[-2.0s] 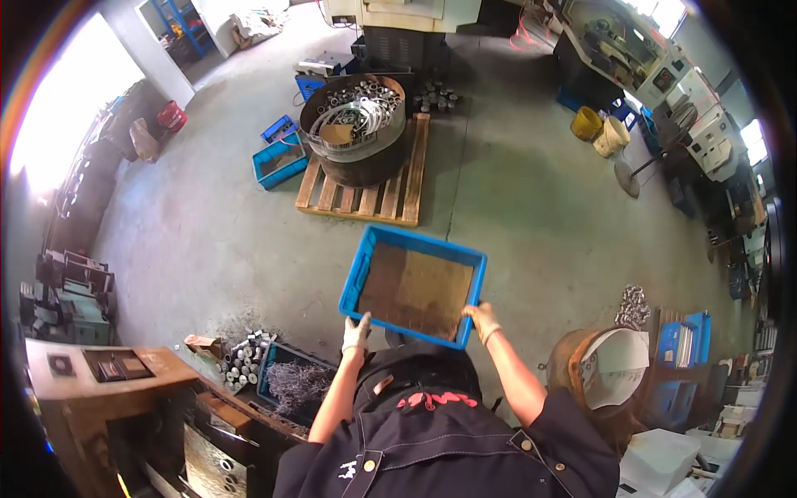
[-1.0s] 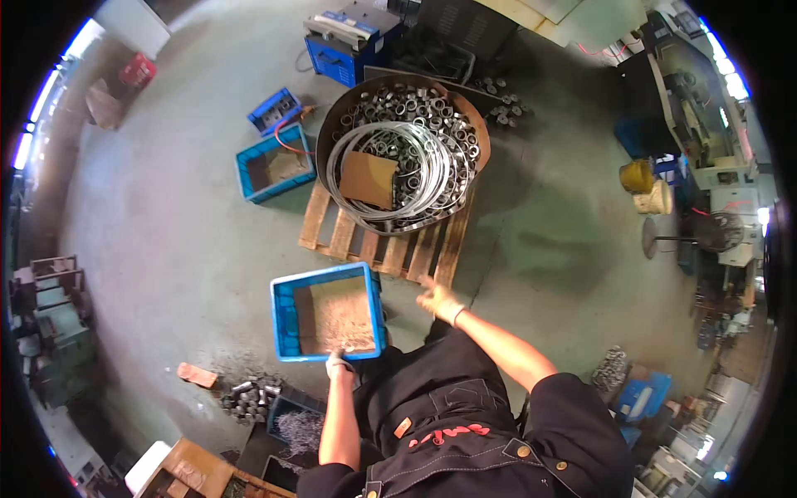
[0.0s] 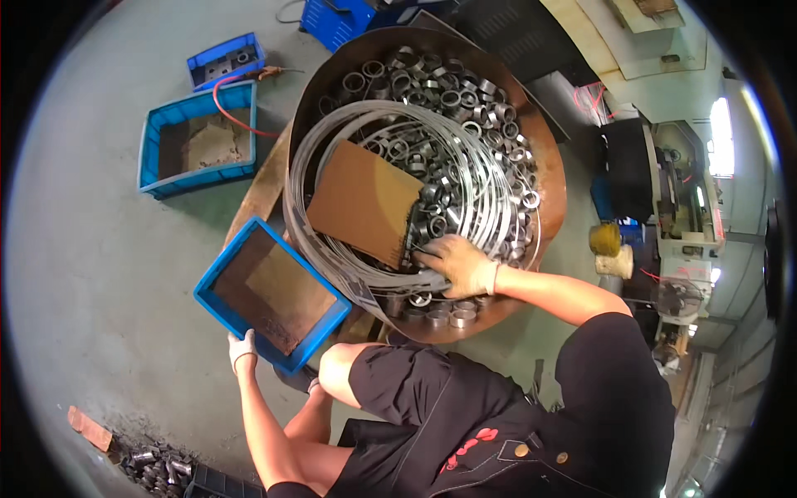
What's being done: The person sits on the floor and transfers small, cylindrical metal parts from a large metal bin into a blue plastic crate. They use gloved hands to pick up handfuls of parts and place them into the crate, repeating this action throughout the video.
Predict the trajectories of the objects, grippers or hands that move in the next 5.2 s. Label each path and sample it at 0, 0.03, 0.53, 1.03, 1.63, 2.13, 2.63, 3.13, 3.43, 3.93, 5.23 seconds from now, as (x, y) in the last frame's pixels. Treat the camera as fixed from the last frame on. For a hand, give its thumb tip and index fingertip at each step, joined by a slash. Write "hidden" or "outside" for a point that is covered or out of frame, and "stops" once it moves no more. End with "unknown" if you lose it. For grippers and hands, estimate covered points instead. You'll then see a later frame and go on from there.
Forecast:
blue plastic crate: (273, 295) (279, 292) (296, 308) stops
coil of silver wire: (398, 197) (398, 197) (411, 191) (460, 179) (435, 153) (437, 193) (439, 195) (471, 174) (398, 153) (337, 125) (362, 130)
brown cardboard piece: (364, 203) (364, 203) (364, 203) (372, 158) (333, 99) (321, 172) stops
black marker pen: (410, 243) (410, 243) (410, 243) (428, 174) hidden hidden hidden hidden hidden hidden hidden
left hand: (251, 330)/(239, 326) (246, 327)/(231, 322) (301, 289)/(264, 261) (341, 261)/(322, 232) (352, 264)/(304, 242) (388, 280)/(390, 241) (390, 274)/(388, 247) (389, 273)/(392, 243) (366, 274)/(370, 245) (364, 272)/(364, 247) (375, 267)/(366, 222)
right hand: (448, 293)/(421, 254) (448, 292)/(421, 254) (444, 268)/(412, 258) (491, 214)/(467, 209) (492, 164)/(456, 154) (477, 266)/(448, 253) (505, 265)/(459, 249) (519, 175)/(516, 168) (424, 80)/(410, 71) (274, 54)/(248, 50) (476, 232)/(469, 198)

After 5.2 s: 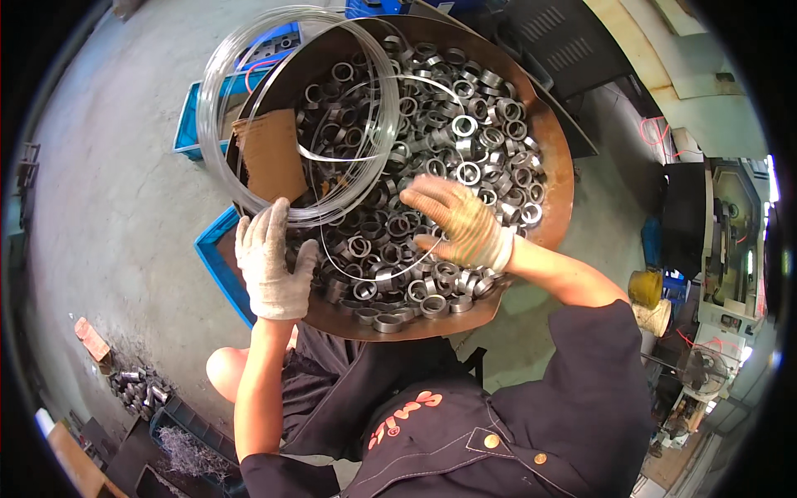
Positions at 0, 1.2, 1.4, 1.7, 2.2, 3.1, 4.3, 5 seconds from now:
blue plastic crate: (227, 259) (227, 259) (227, 259) (227, 259) (227, 259) (227, 259) (260, 253) (278, 276)
coil of silver wire: (299, 117) (298, 115) (296, 118) (296, 118) (299, 117) (290, 135) (296, 127) (296, 127)
left hand: (302, 246)/(284, 200) (305, 242)/(297, 210) (303, 245)/(283, 212) (304, 249)/(278, 220) (261, 132)/(262, 106) (312, 228)/(322, 214) (255, 310)/(247, 296) (261, 309)/(250, 305)
right hand: (424, 231)/(407, 190) (531, 155)/(486, 56) (506, 217)/(473, 148) (428, 280)/(409, 235) (396, 284)/(368, 257) (361, 290)/(320, 271) (353, 275)/(333, 248) (345, 280)/(334, 252)

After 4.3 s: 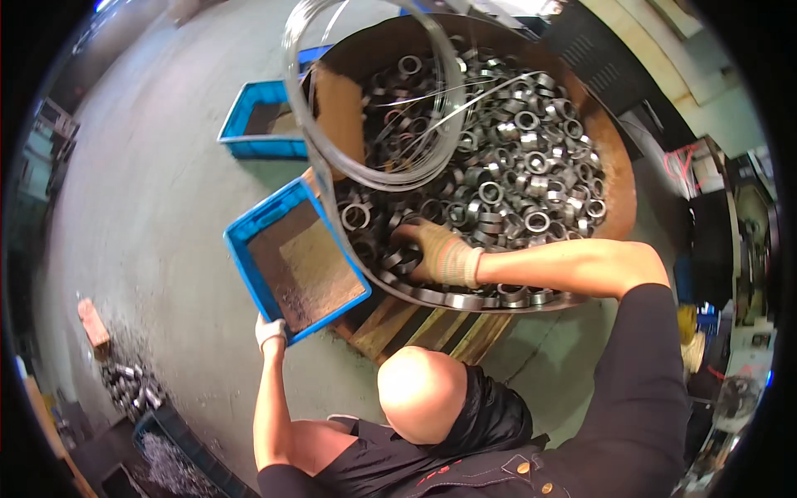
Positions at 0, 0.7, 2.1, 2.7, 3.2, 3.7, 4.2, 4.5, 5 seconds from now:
blue plastic crate: (298, 259) (314, 289) (308, 287) (313, 285) (317, 286) (315, 284) (319, 285) (322, 286) (310, 289)
handful of metal rings: (401, 255) (404, 258) (324, 286) (324, 286) (324, 286) (324, 286) (324, 286) hidden hidden
handful of metal rings: hidden hidden hidden hidden (492, 257) (504, 225) (396, 295) (282, 319) (363, 309)
left hand: (282, 319)/(275, 303) (289, 320)/(276, 314) (281, 319)/(271, 305) (285, 322)/(272, 305) (288, 326)/(273, 306) (287, 320)/(272, 302) (291, 321)/(275, 304) (297, 309)/(284, 295) (274, 308)/(268, 303)
right hand: (415, 270)/(395, 238) (408, 269)/(395, 243) (403, 232)/(390, 217) (512, 276)/(473, 252) (519, 282)/(485, 266) (513, 250)/(492, 220) (415, 344)/(359, 264) (302, 334)/(288, 307) (508, 284)/(466, 257)

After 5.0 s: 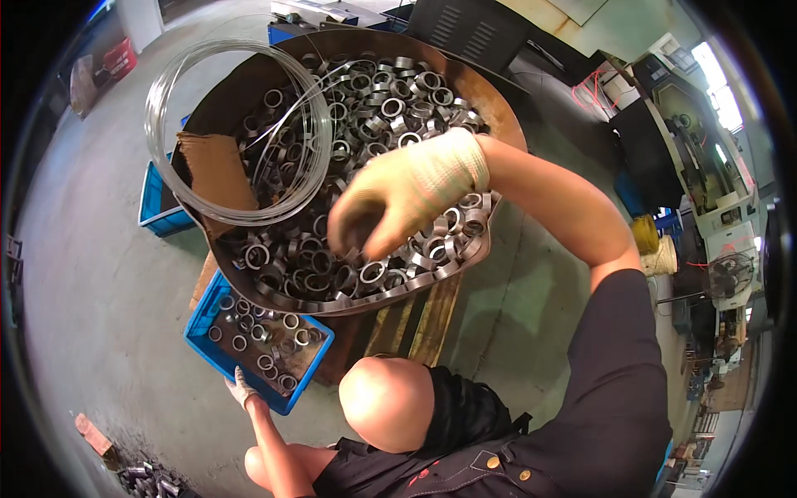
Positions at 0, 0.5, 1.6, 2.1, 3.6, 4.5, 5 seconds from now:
handful of metal rings: hidden hidden (404, 252) (421, 249) (225, 364) hidden hidden
left hand: (234, 367)/(228, 365) (233, 370)/(227, 368) (234, 369)/(232, 374) (241, 362)/(236, 371) (252, 369)/(239, 363) stops
right hand: (379, 269)/(340, 258) (437, 272)/(385, 261) (424, 272)/(402, 269) (444, 266)/(416, 259) (234, 366)/(231, 358) (388, 272)/(337, 242) (381, 283)/(345, 254)

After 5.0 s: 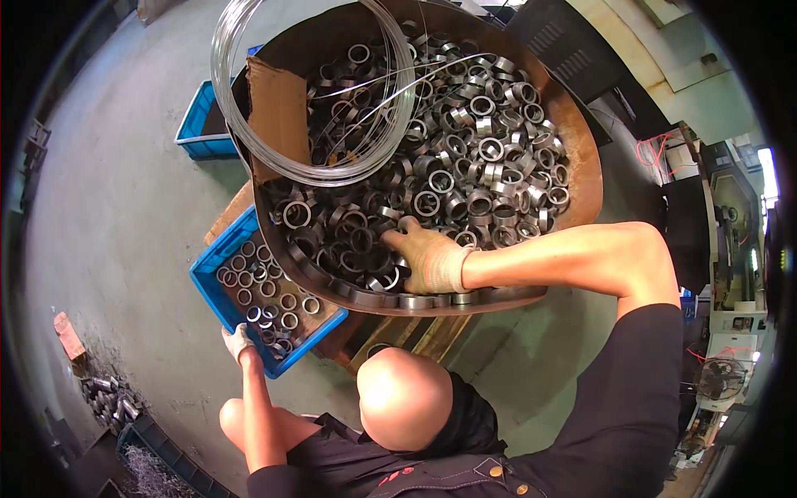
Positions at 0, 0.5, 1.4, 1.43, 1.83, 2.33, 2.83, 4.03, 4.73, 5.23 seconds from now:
handful of metal rings: hidden (390, 247) (370, 256) (372, 254) (410, 181) (314, 238) (225, 342) hidden hidden hidden
right hand: (414, 280)/(386, 238) (409, 281)/(378, 241) (396, 264)/(365, 228) (396, 263)/(368, 227) (416, 231)/(389, 171) (317, 281)/(287, 162) (260, 349)/(218, 339) (436, 184)/(414, 153) (440, 211)/(393, 204) (425, 226)/(392, 205)

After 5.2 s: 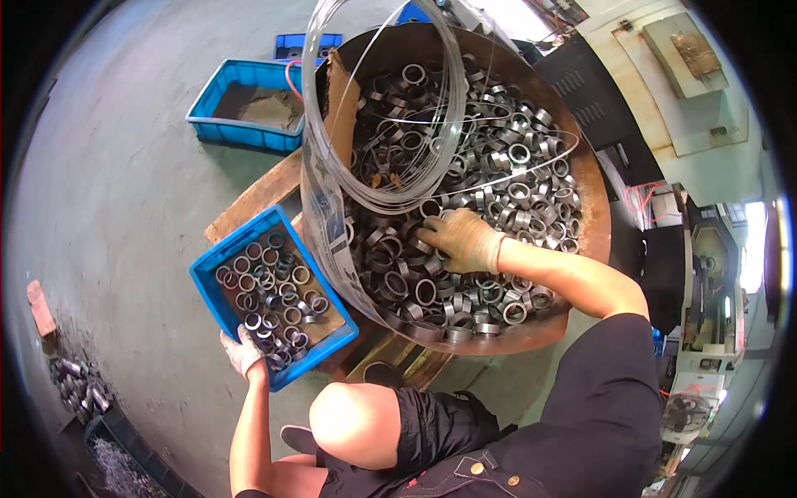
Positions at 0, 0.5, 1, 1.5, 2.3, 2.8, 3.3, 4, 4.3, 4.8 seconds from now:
blue plastic crate: (274, 298) (253, 305) (254, 303) (263, 294) (261, 296) (262, 296) (273, 293) stops
handful of metal rings: hidden hidden hidden hidden (425, 245) (421, 247) (434, 220) (297, 321) (251, 331) (284, 380)
left hand: (240, 325)/(222, 328) (236, 332)/(213, 325) (238, 328)/(222, 328) (243, 334)/(225, 327) (248, 332)/(216, 332) (248, 331)/(218, 336) (256, 332)/(225, 330) (262, 329)/(228, 334) (264, 327)/(230, 330) (254, 337)/(237, 329)
right hand: (449, 260)/(422, 235) (436, 267)/(404, 237) (432, 260)/(407, 234) (435, 257)/(414, 234) (432, 262)/(413, 244) (429, 260)/(414, 238) (434, 221)/(414, 217) (295, 305)/(241, 224) (279, 330)/(254, 317) (353, 301)/(323, 283)

